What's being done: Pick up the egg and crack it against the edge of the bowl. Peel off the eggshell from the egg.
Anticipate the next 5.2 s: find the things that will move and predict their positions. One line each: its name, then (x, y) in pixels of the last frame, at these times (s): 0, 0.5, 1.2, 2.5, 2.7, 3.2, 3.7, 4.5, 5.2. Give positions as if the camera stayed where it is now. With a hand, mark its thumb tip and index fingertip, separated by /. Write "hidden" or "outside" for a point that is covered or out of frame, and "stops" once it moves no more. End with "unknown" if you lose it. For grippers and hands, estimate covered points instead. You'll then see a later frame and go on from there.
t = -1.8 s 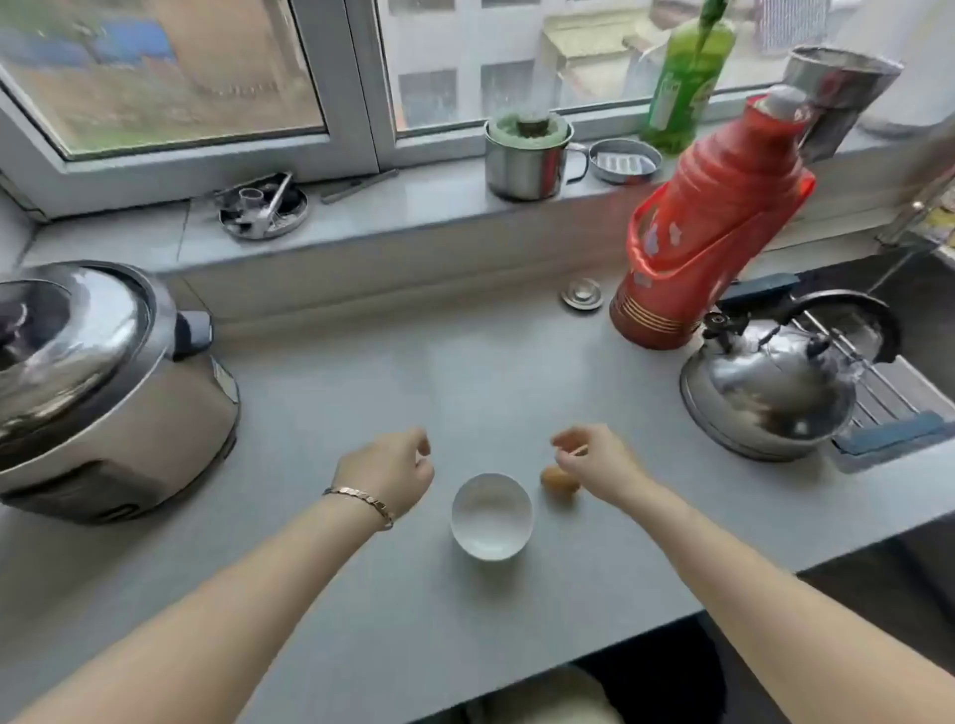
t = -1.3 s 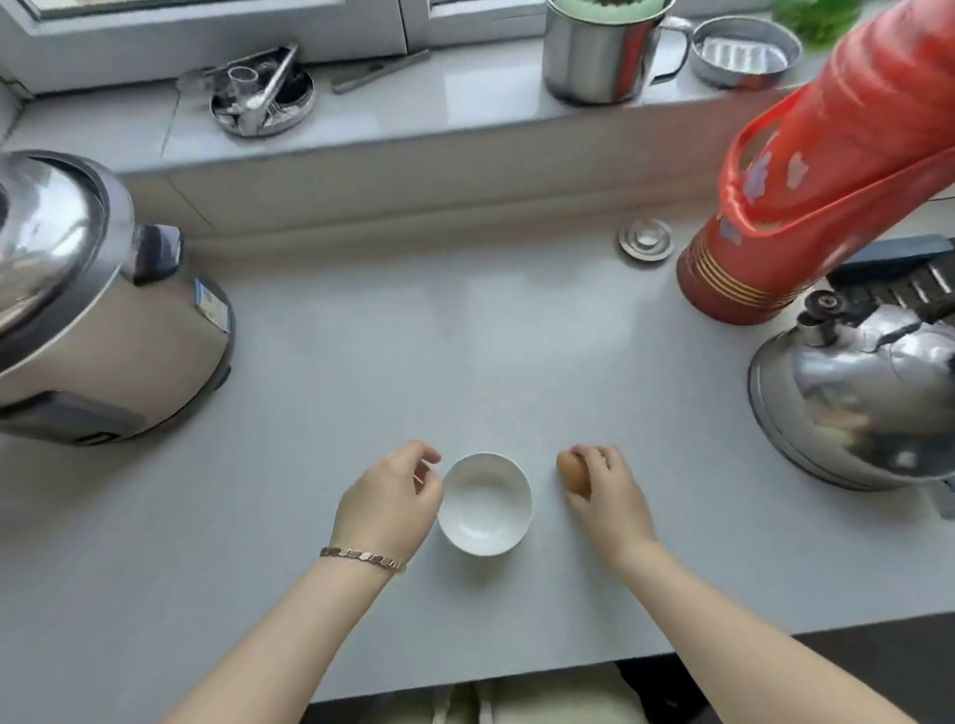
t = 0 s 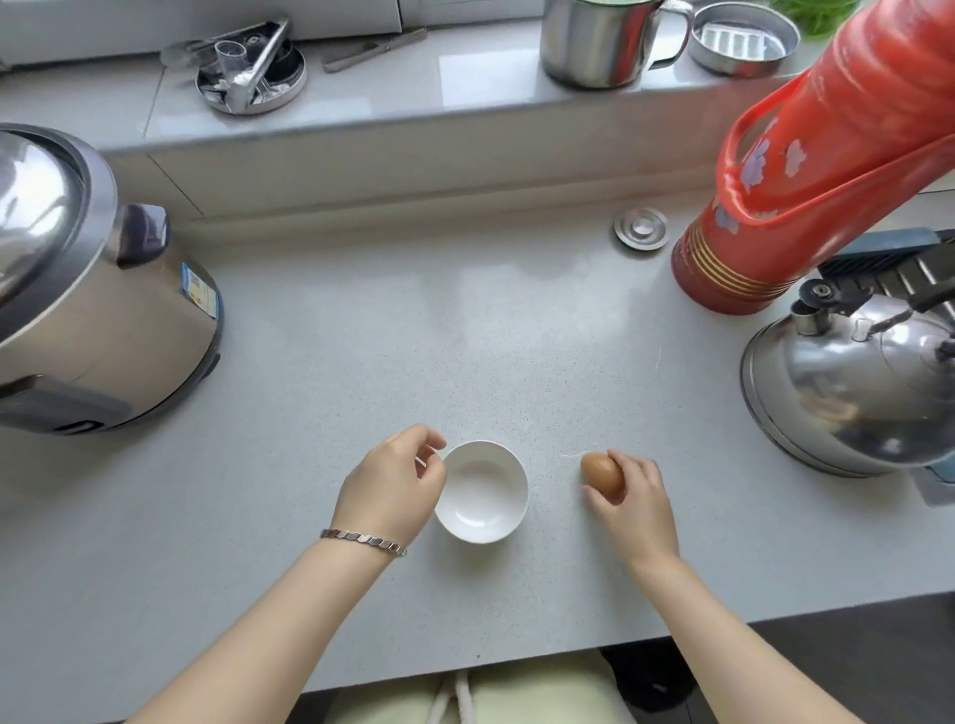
brown boiled egg: (601, 473) (604, 473) (607, 484) (633, 499) (615, 510) (632, 508) (618, 505) (638, 475) (649, 488)
left hand: (431, 451)/(445, 443) (442, 461)/(457, 457) (454, 457)/(468, 452) (454, 482)/(468, 479) (454, 487)/(470, 486) (453, 486)/(467, 483) (474, 488)/(491, 484) (639, 495)/(644, 439) (665, 502)/(650, 453)
right hand: (585, 485)/(605, 449) (587, 484)/(604, 460) (598, 489)/(609, 463) (610, 505)/(628, 472) (598, 518)/(619, 485) (610, 511)/(634, 472) (598, 508)/(609, 475) (686, 493)/(662, 454) (695, 471)/(676, 480)

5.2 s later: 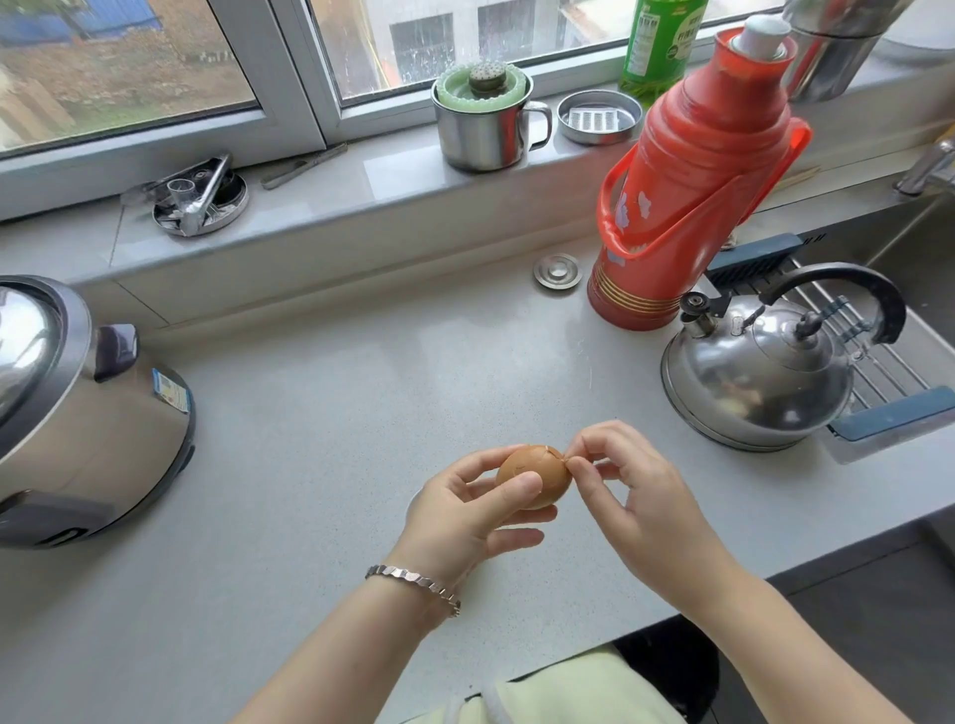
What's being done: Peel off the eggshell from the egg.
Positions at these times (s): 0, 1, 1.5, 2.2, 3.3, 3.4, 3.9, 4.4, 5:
brown boiled egg: (533, 476) (514, 495) (509, 479) (500, 486) (504, 475) (505, 477) (509, 489) (511, 494) (520, 491)
left hand: (546, 485)/(544, 453) (523, 502)/(534, 471) (516, 513)/(524, 452) (524, 477)/(518, 450) (509, 477)/(506, 439) (511, 481)/(508, 441) (535, 501)/(526, 454) (535, 499)/(527, 458) (536, 508)/(533, 458)
right hand: (568, 458)/(558, 468) (541, 482)/(535, 477) (562, 461)/(556, 453) (579, 457)/(566, 467) (581, 467)/(556, 478) (574, 443)/(556, 487) (535, 491)/(519, 475) (539, 479)/(522, 480) (589, 478)/(568, 470)

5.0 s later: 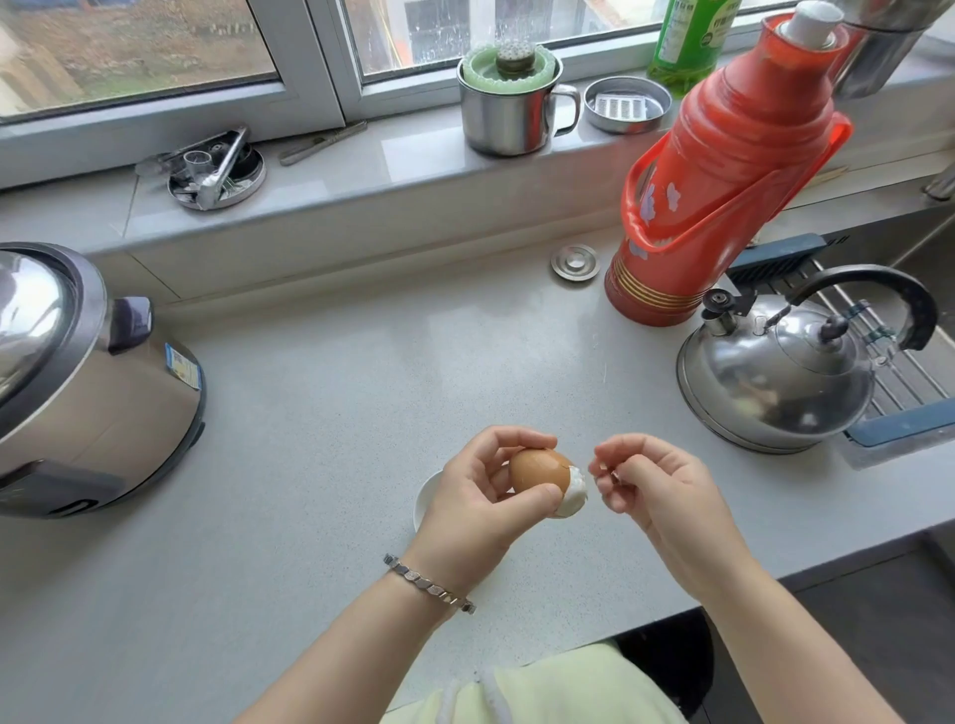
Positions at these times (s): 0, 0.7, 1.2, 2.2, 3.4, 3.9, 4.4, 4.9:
brown boiled egg: (546, 482) (538, 465) (540, 471) (550, 473) stops
eggshell pieces: hidden (602, 497) (604, 498) (607, 501) (619, 466) hidden hidden hidden
left hand: (563, 500)/(560, 450) (541, 449)/(546, 433) (571, 471)/(542, 437) (553, 458)/(547, 449) (540, 454)/(547, 453) (554, 462)/(549, 456) (574, 481)/(547, 462) (560, 468)/(546, 455)
right hand: (612, 472)/(593, 464) (580, 476)/(566, 484) (568, 458)/(545, 455) (589, 457)/(567, 467) (615, 463)/(601, 454) (572, 452)/(544, 460) (579, 454)/(559, 476) (594, 473)/(571, 465)

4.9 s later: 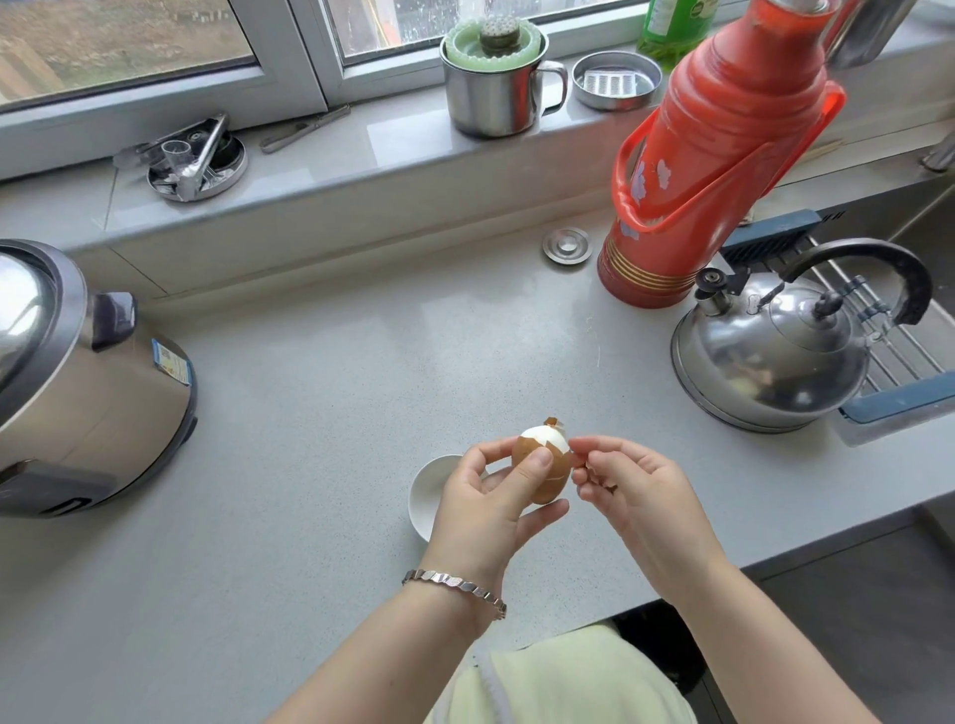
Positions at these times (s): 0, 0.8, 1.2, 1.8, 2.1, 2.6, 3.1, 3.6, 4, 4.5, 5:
brown boiled egg: (542, 463) (560, 472) (551, 465) (539, 458) (543, 461) (545, 454) (536, 452) stops
eggshell pieces: hidden hidden (601, 443) (608, 456) (611, 464) (612, 458) (613, 453) (616, 462) (615, 459) (605, 453) (601, 450)
left hand: (550, 454)/(536, 440) (568, 463)/(559, 450) (555, 457)/(548, 443) (548, 452)/(536, 440) (558, 454)/(535, 448) (552, 453)/(533, 440) (536, 445)/(529, 434) (549, 458)/(525, 432) (555, 474)/(528, 443) (553, 472)/(527, 441) (543, 459)/(518, 436)
right hand: (585, 457)/(561, 449) (581, 435)/(566, 455) (589, 453)/(599, 441) (573, 446)/(555, 446) (562, 438)/(545, 433) (592, 421)/(547, 429) (612, 428)/(599, 422) (547, 452)/(543, 429) (547, 465)/(554, 455) (552, 460)/(561, 465) (590, 466)/(585, 448)

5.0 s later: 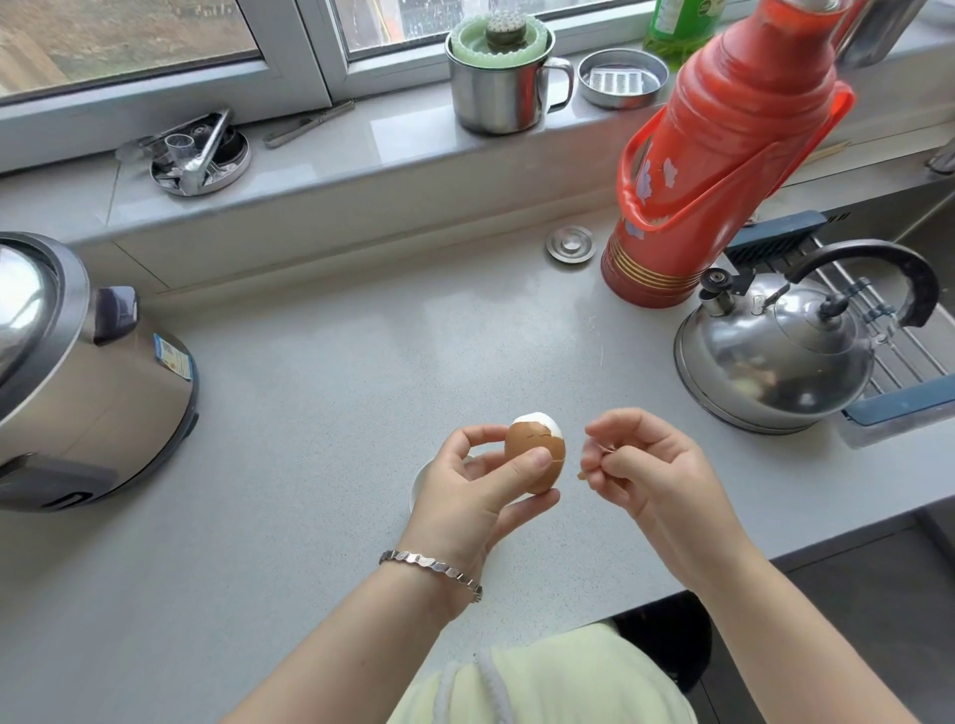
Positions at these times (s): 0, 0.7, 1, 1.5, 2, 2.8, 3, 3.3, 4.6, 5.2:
brown boiled egg: (534, 451) (529, 456) (526, 445) (542, 469) (534, 477) (534, 470) (534, 478) (532, 480) (528, 449) (529, 449)
eggshell pieces: (606, 449) hidden hidden hidden hidden hidden hidden hidden (593, 469) (582, 462)
left hand: (548, 458)/(522, 434) (571, 467)/(523, 432) (548, 437)/(529, 426) (543, 435)/(537, 450) (545, 444)/(534, 459) (539, 444)/(527, 441) (541, 444)/(523, 450) (542, 447)/(523, 452) (522, 426)/(522, 424) (527, 426)/(523, 419)
right hand: (595, 465)/(590, 447) (547, 456)/(552, 459) (580, 453)/(594, 444) (560, 457)/(539, 442) (551, 453)/(540, 467) (546, 464)/(540, 445) (540, 454)/(530, 448) (555, 447)/(527, 455) (593, 451)/(573, 457) (563, 445)/(541, 430)

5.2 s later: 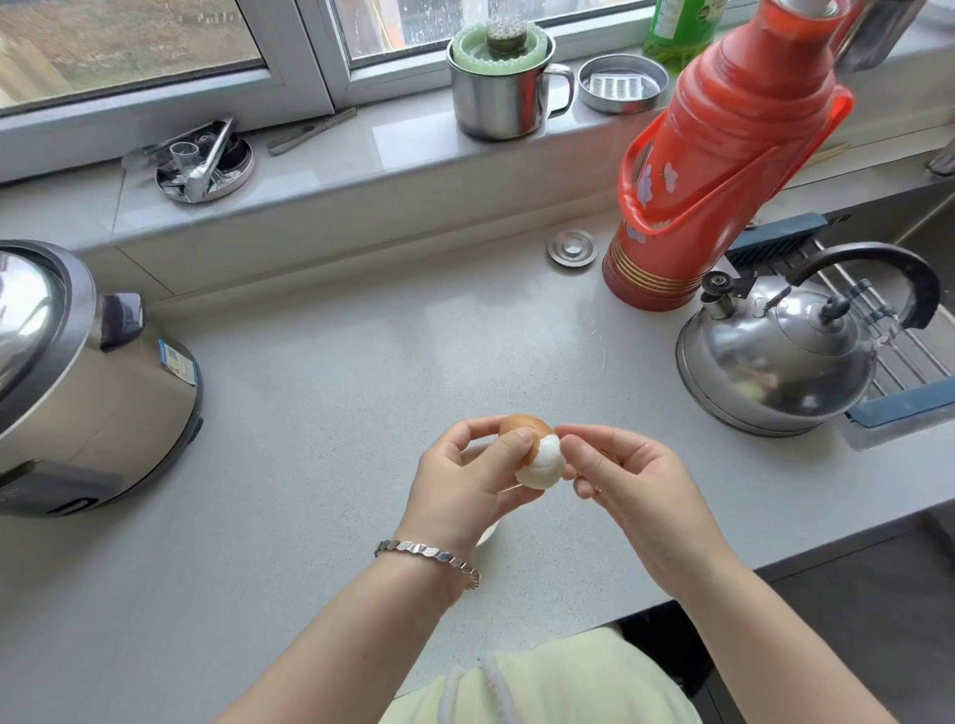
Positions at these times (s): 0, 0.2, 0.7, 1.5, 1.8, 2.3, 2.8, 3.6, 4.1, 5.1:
brown boiled egg: (533, 452) (533, 456) (537, 464) (528, 454) (533, 455) (535, 466) (523, 456) (525, 478) (529, 491) (534, 487)
eggshell pieces: (586, 466) (582, 463) (573, 458) (600, 479) (605, 485) (600, 474) (595, 463) hidden hidden hidden
left hand: (531, 430)/(527, 423) (537, 435)/(527, 426) (527, 440)/(532, 423) (525, 428)/(528, 412) (533, 434)/(529, 408) (544, 443)/(534, 421) (519, 437)/(525, 422) (539, 443)/(534, 450) (545, 452)/(548, 461) (545, 450)/(547, 466)
right hand: (567, 448)/(545, 434) (559, 447)/(539, 439) (574, 440)/(559, 458) (583, 434)/(586, 455) (569, 444)/(553, 437) (554, 446)/(546, 459) (588, 461)/(570, 452) (549, 453)/(543, 466) (566, 458)/(562, 454) (573, 460)/(558, 466)

